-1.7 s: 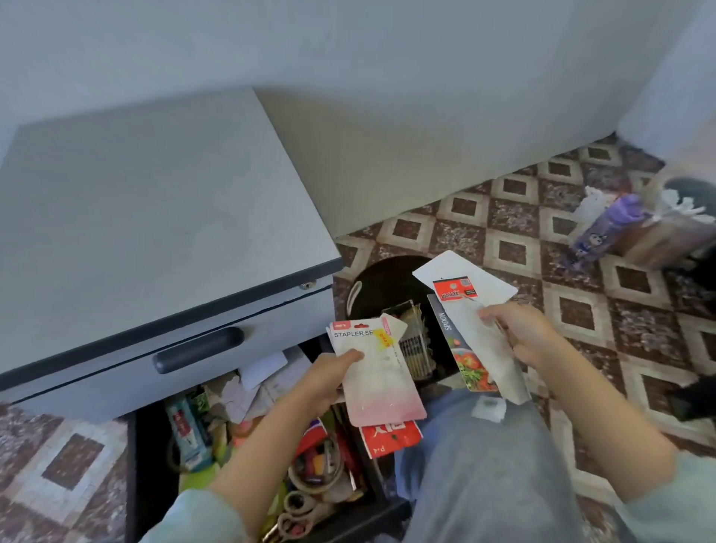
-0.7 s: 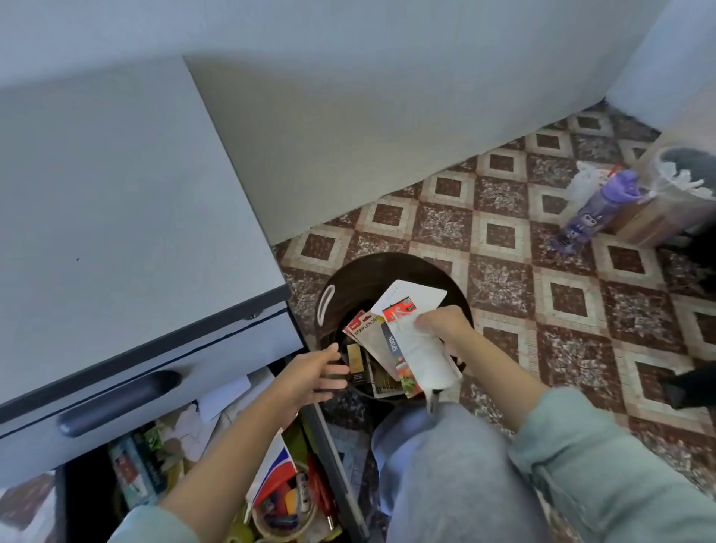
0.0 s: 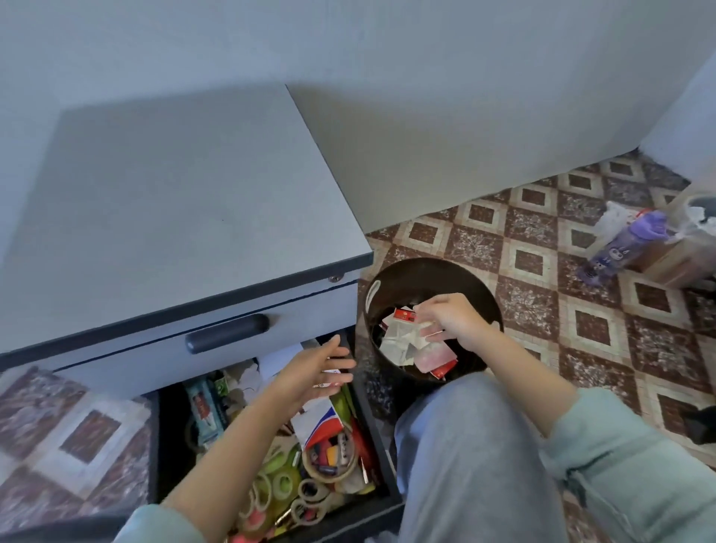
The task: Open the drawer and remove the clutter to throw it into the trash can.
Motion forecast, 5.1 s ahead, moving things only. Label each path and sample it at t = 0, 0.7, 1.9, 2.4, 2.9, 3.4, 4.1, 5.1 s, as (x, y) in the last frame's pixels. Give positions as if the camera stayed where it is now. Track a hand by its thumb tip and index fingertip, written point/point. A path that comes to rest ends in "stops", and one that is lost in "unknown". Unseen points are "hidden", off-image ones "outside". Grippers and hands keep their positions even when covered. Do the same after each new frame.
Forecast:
clear plastic packaging with green card: hidden hidden hidden hidden hidden (212, 389) (212, 389) (238, 395)
bundle of white cards and red-blue stapler packaging: (293, 386) (293, 386) (293, 386) (290, 393) (290, 395) (288, 419) (288, 414) (301, 418)
blue toothpaste box: (205, 410) (205, 410) (205, 410) (204, 396) (209, 397) (216, 424) (226, 421) (242, 447)
left hand: (339, 337)/(351, 354) (178, 459)/(196, 463) (222, 416)/(205, 388) (228, 414)/(217, 382) (232, 416)/(225, 393) (233, 457)/(233, 428) (212, 427)/(200, 406) (245, 418)/(207, 393)
right hand: (415, 312)/(415, 316) (285, 402)/(284, 403) (295, 377)/(307, 357) (284, 385)/(290, 345) (285, 381)/(286, 355) (287, 410)/(289, 388) (293, 391)/(312, 358) (292, 387)/(313, 383)

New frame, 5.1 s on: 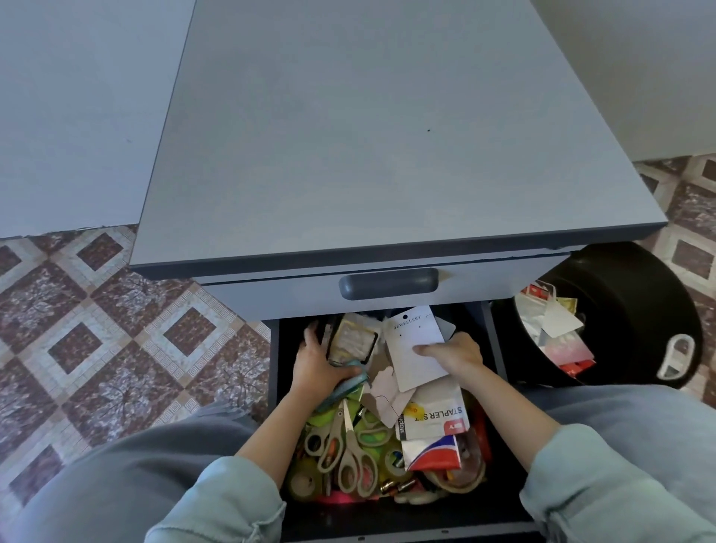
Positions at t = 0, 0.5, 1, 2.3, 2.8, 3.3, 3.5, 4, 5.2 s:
clear plastic packaging with green card: (354, 340) (357, 349) (334, 375) (346, 405) (435, 423) (569, 408) (588, 371) (616, 316) hidden
bundle of white cards and red-blue stapler packaging: (418, 383) (426, 391) (435, 402) (490, 395) (646, 414) outside outside outside (574, 323)
blue toothpaste box: (342, 390) (361, 446) stops
left hand: (361, 368)/(319, 329) (363, 384)/(347, 379) (324, 399)/(322, 386) (343, 435)/(354, 428) (418, 453)/(428, 453) (547, 424)/(559, 426) (570, 385)/(573, 385) (615, 326)/(607, 327) (552, 326)/(542, 325)
right hand: (413, 348)/(433, 348) (429, 358)/(437, 353) (446, 373)/(455, 366) (511, 354)/(504, 345) (676, 363)/(654, 364) outside outside outside (668, 306)/(651, 326)

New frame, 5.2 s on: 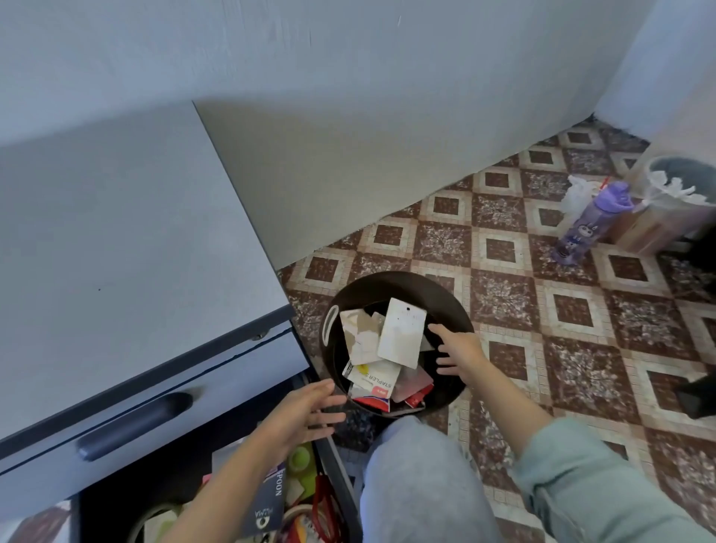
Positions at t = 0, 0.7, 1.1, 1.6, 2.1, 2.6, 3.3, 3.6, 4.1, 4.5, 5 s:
bundle of white-purple and dark gray cards: (252, 487) (252, 487) (252, 487) (252, 487) (252, 487) (252, 487) (252, 487) (252, 487) (255, 466) (245, 465) (295, 463)
left hand: (334, 384)/(337, 381) (213, 480)/(233, 469) outside outside outside outside outside outside outside outside outside
right hand: (427, 322)/(436, 338) (334, 358)/(331, 361) (244, 437)/(240, 444) (259, 468)/(255, 475) (271, 457)/(268, 463) (294, 482)/(308, 474) (268, 488)/(270, 502) (259, 476)/(288, 448) (245, 461)/(295, 434) (245, 465)/(255, 452) (298, 460)/(295, 460)

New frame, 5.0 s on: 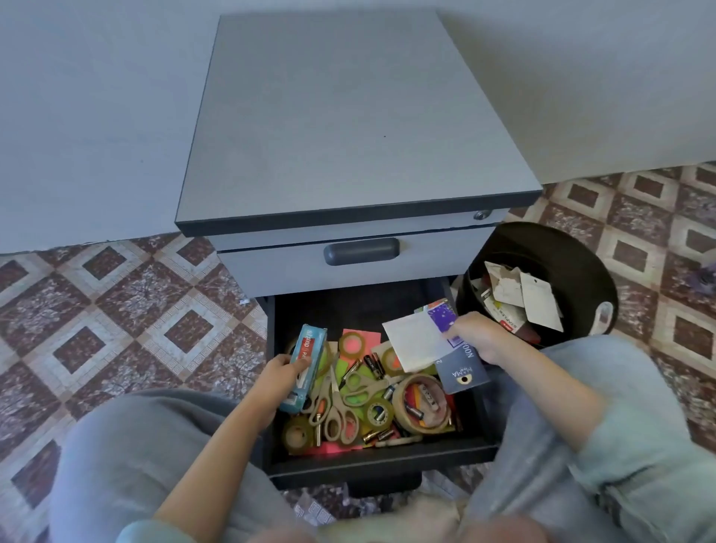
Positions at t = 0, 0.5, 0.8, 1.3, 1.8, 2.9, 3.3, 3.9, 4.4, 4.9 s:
blue toothpaste box: (303, 365) (353, 344) (388, 317) (489, 294) (534, 315) (536, 335) stops
bundle of white-purple and dark gray cards: (434, 341) (473, 330) (557, 281) (641, 283) (624, 298) (541, 300) stops
left hand: (309, 356)/(306, 361) (363, 344)/(364, 355) (398, 315)/(401, 326) (513, 293)/(503, 302) (558, 309)/(538, 296) (478, 299)/(472, 306) (382, 337)/(389, 348) (321, 388)/(321, 391) (324, 387)/(321, 375) (324, 386)/(315, 358)
right hand: (444, 337)/(441, 337) (492, 317)/(483, 322) (585, 273)/(580, 276) (678, 286)/(684, 285) (661, 297)/(662, 293) (568, 276)/(557, 282) (481, 278)/(487, 281) (397, 352)/(397, 357) (395, 412)/(405, 411) (376, 426)/(400, 413)

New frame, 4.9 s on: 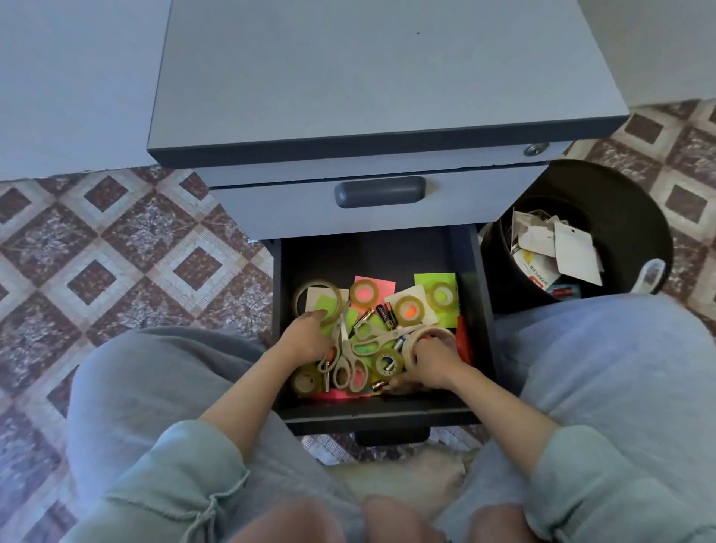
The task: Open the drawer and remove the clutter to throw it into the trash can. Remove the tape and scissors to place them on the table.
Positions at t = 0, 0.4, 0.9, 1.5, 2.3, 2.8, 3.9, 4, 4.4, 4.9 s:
thin yellowish clear tape roll: (318, 303) (317, 303) (316, 298) (344, 297) (302, 69) (303, 10) (289, 6) stops
wide white masking tape roll: (430, 349) (426, 344) (421, 339) (418, 316) (441, 28) (519, 3) outside outside outside outside
left hand: (333, 335)/(324, 306) (320, 336)/(321, 323) (322, 315)/(319, 309) (340, 314)/(337, 299) (302, 109)/(303, 88) (292, 42)/(289, 33) (271, 65)/(233, 19) stops
right hand: (385, 378)/(411, 365) (400, 360)/(407, 358) (401, 351)/(405, 345) (408, 330)/(429, 340) (452, 75)/(457, 44) (521, 60)/(530, 25) outside outside outside (281, 22)/outside

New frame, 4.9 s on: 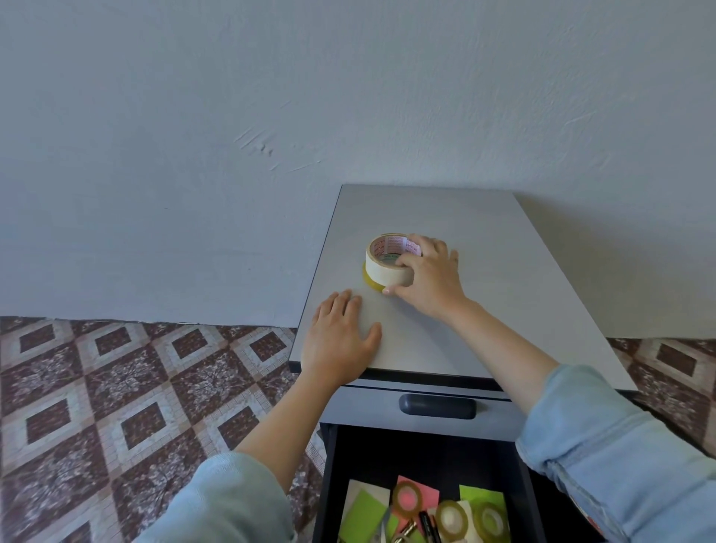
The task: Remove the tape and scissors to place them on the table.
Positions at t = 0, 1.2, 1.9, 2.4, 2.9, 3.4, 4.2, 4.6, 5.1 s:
small yellowish tape roll: (491, 521) (491, 521) (491, 521) (491, 521) (491, 521) (488, 519) (484, 516) (481, 537) outside
left hand: (375, 316)/(356, 286) (375, 315)/(357, 287) (374, 315)/(356, 287) (372, 316)/(355, 288) (378, 332)/(360, 301) outside/(377, 536) (407, 512)/(409, 471) (398, 517)/(417, 491) (424, 505)/(409, 475)
right hand: (384, 289)/(394, 265) (380, 280)/(382, 262) (383, 288)/(407, 263) (386, 286)/(445, 247) (401, 357)/(426, 326) (447, 531)/(447, 539) (481, 542)/(469, 481) outside/(476, 511) outside/(468, 523)

